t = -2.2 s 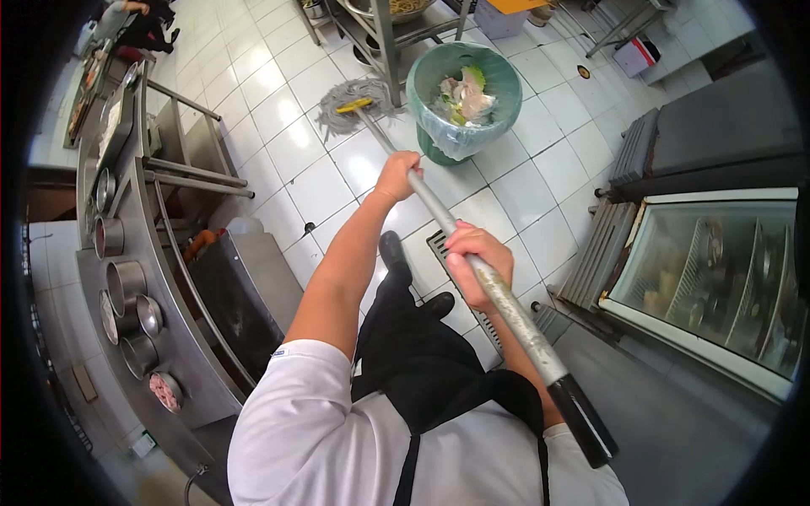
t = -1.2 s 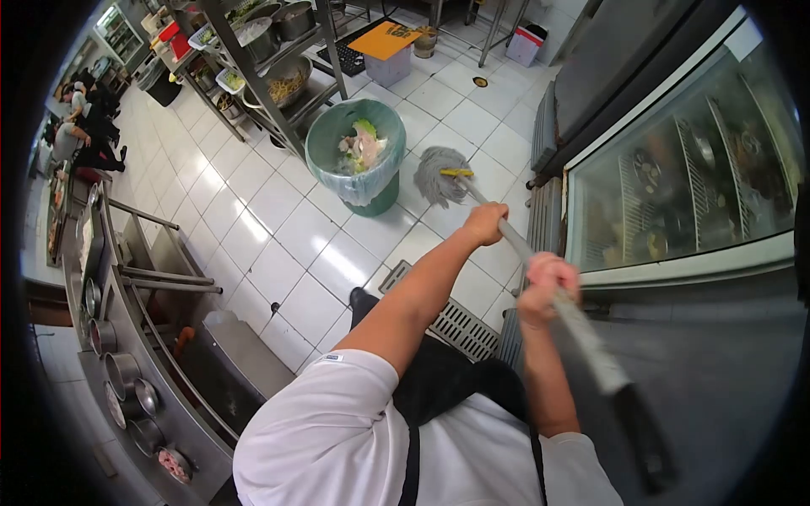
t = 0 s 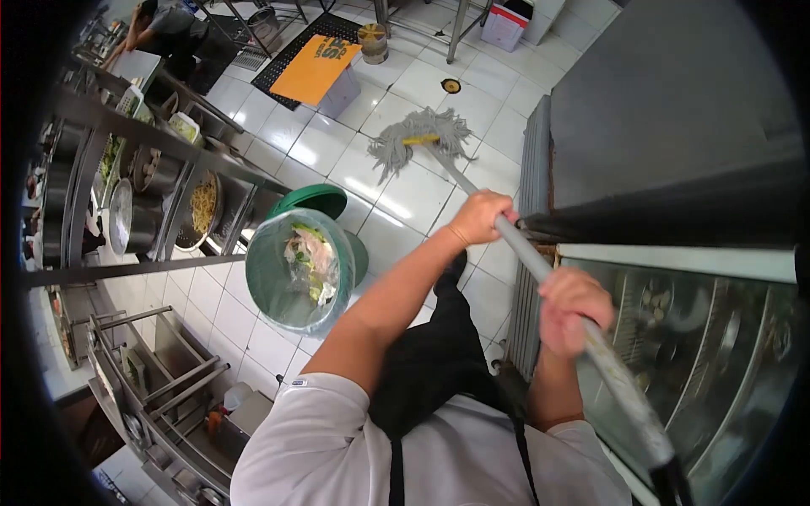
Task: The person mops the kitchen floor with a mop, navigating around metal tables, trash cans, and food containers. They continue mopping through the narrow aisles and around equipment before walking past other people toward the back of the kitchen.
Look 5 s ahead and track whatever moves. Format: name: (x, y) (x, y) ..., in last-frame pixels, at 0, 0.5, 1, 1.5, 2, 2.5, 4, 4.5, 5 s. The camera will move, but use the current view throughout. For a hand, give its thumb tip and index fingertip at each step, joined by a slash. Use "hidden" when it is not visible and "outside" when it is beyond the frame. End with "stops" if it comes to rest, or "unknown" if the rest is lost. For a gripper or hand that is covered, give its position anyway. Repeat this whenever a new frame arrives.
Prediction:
gray string mop with silver handle: (513, 237) (542, 96) (505, 67) (361, 100) (406, 50) (526, 41) outside outside outside
left hand: (515, 218)/(501, 217) (523, 113)/(513, 104) (520, 102)/(504, 106) (348, 118)/(341, 120) (403, 84)/(385, 90) (524, 109)/(523, 99) (565, 19)/(563, 13) (495, 28)/(505, 29) (430, 32)/(425, 33)
right hand: (571, 321)/(566, 306) (609, 88)/(605, 98) (651, 27)/(635, 34) (387, 70)/(385, 66) outside outside outside outside outside

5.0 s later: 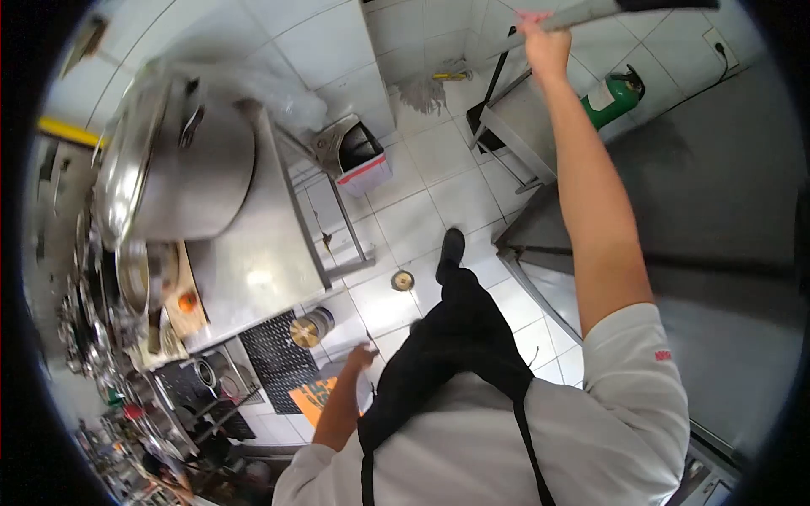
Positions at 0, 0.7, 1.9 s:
gray string mop with silver handle: (504, 46) outside outside
left hand: (382, 356)/(371, 346) (390, 290)/(390, 297) (396, 148)/(396, 157)
right hand: (521, 16)/(527, 20) outside outside

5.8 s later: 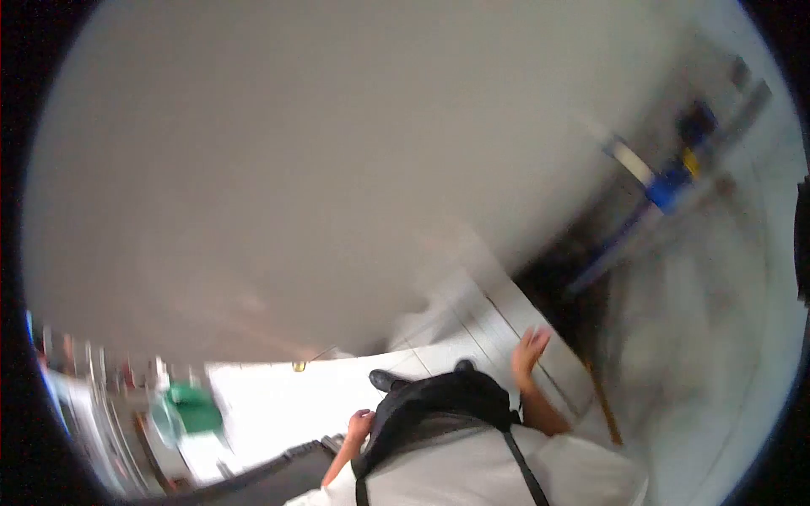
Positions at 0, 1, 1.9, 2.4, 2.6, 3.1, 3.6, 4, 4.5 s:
left hand: (372, 413)/(369, 410) (316, 442)/(319, 443) (231, 434)/(234, 434) (239, 455)/(247, 456) (217, 459)/(223, 461) (210, 483)/(217, 486) (216, 495)/(221, 494) (194, 502)/(198, 504) (171, 483)/(175, 484)
right hand: (528, 329)/(542, 326) (336, 377)/(341, 371) (255, 368)/(261, 368) (204, 375)/(208, 374) (199, 388)/(203, 386) (205, 408)/(208, 407) (163, 442)/(166, 442) (172, 445)/(175, 446) (153, 441)/(156, 442)

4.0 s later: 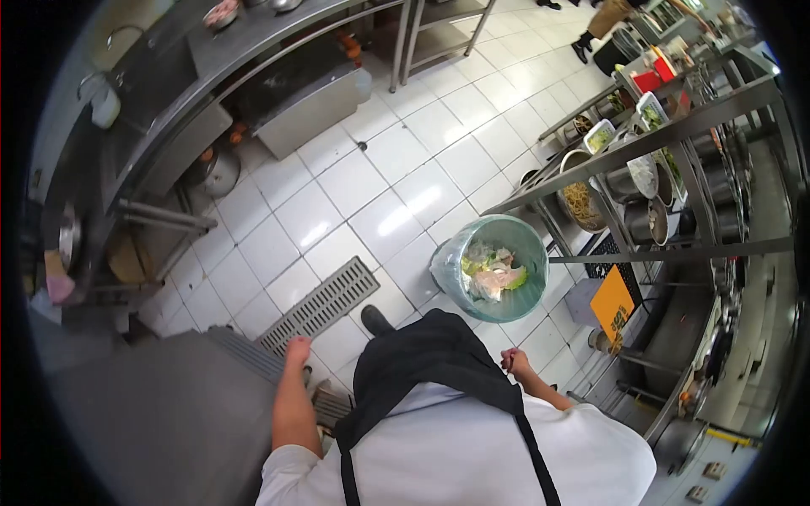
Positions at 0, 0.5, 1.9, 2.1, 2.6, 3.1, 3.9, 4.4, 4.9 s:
left hand: (309, 338)/(306, 341) (313, 261)/(312, 267) (440, 56)/(431, 61) (456, 51)/(448, 55) (519, 22)/(513, 25) (535, 8)/(529, 10) outside outside outside
right hand: (500, 351)/(501, 355) (467, 262)/(470, 276) (534, 102)/(535, 111) (568, 53)/(568, 59) (570, 86)/(571, 90) (582, 50)/(582, 52) (557, 8)/(557, 11) outside outside

